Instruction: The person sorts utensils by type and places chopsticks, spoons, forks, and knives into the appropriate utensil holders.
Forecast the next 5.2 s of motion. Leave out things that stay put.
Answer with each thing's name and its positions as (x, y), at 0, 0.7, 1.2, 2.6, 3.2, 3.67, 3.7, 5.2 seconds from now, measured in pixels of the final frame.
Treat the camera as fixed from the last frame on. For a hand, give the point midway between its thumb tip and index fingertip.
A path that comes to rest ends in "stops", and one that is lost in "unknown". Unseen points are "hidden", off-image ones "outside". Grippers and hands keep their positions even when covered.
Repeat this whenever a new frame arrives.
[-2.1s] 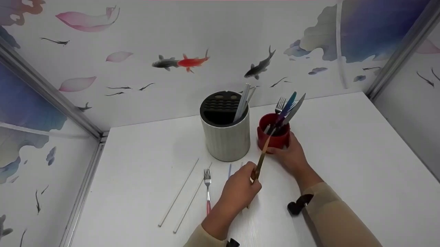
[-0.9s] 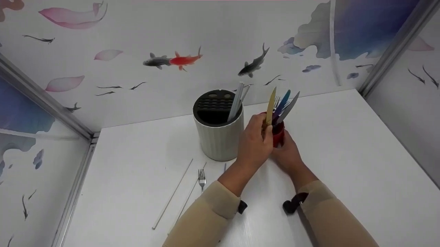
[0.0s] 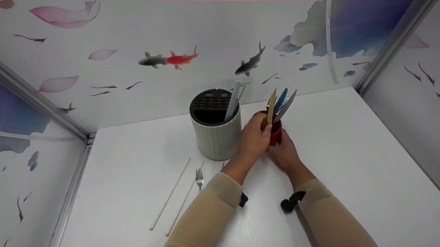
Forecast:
gold table knife: (270, 115) (271, 118) (278, 114) (279, 109) stops
pink straw: (218, 210) (218, 210) (218, 210) (218, 210) (218, 210) (218, 210) (218, 210) (213, 201)
left hand: (273, 122) (271, 127) (271, 127) (269, 133) (249, 143) (233, 157) (232, 158) (233, 196)
right hand: (269, 134) (268, 135) (268, 135) (269, 135) (268, 136) (272, 135) (273, 134) (239, 133)

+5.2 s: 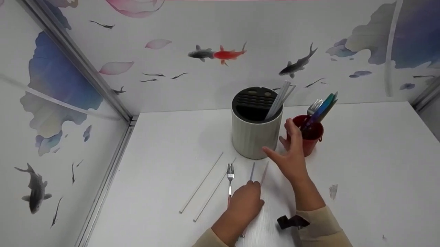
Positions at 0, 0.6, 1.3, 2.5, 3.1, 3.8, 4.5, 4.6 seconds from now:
pink straw: (258, 194) (259, 199) (259, 200) (250, 193) (249, 175) (232, 139) (229, 105) (229, 103)
left hand: (262, 196) (260, 194) (259, 197) (253, 195) (251, 178) (240, 141) (240, 110) (242, 107)

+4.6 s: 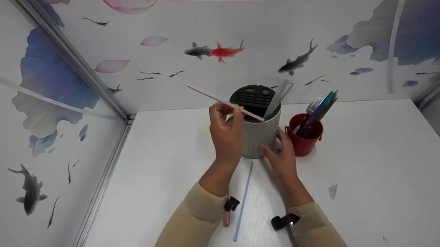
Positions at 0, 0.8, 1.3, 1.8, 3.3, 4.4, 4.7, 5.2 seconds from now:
pink straw: (225, 103) (252, 93) (259, 93) (262, 94) (275, 99) stops
left hand: (238, 107) (259, 105) (262, 108) (262, 108) (260, 117) (252, 166) (254, 181) (250, 195)

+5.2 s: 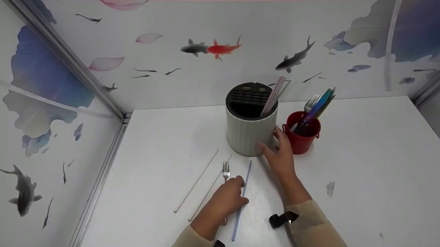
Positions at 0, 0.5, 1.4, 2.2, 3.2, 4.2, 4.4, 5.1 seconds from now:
blue straw: (242, 200) (242, 200) (243, 187) (234, 154) (225, 102) (247, 92) (251, 93) (258, 95)
left hand: (248, 193) (244, 195) (246, 180) (239, 153) (235, 105) (253, 103) stops

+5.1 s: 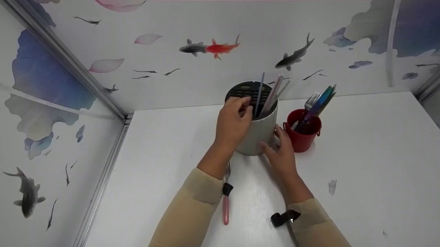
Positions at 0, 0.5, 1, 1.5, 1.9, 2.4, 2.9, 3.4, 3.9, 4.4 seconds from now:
left hand: (254, 104) (254, 105) (254, 105) (256, 107) (252, 116) (250, 133) (243, 151) (236, 165) (234, 181) (231, 187)
right hand: (271, 134) (271, 134) (271, 134) (272, 134) (275, 137) (309, 136) (312, 134) (309, 134) stops

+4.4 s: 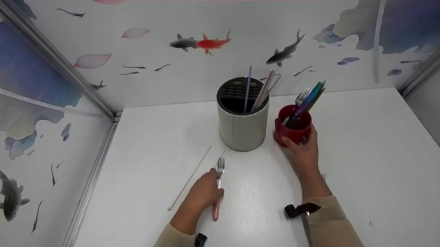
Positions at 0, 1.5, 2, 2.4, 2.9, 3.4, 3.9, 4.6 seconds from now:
pink-handled fork: (219, 187) (226, 177) (231, 169) (236, 157) (254, 136) (275, 124) (284, 120) (289, 118)
left hand: (223, 183) (233, 178) (237, 170) (243, 160) (263, 138) (282, 124) (288, 119) (290, 120)

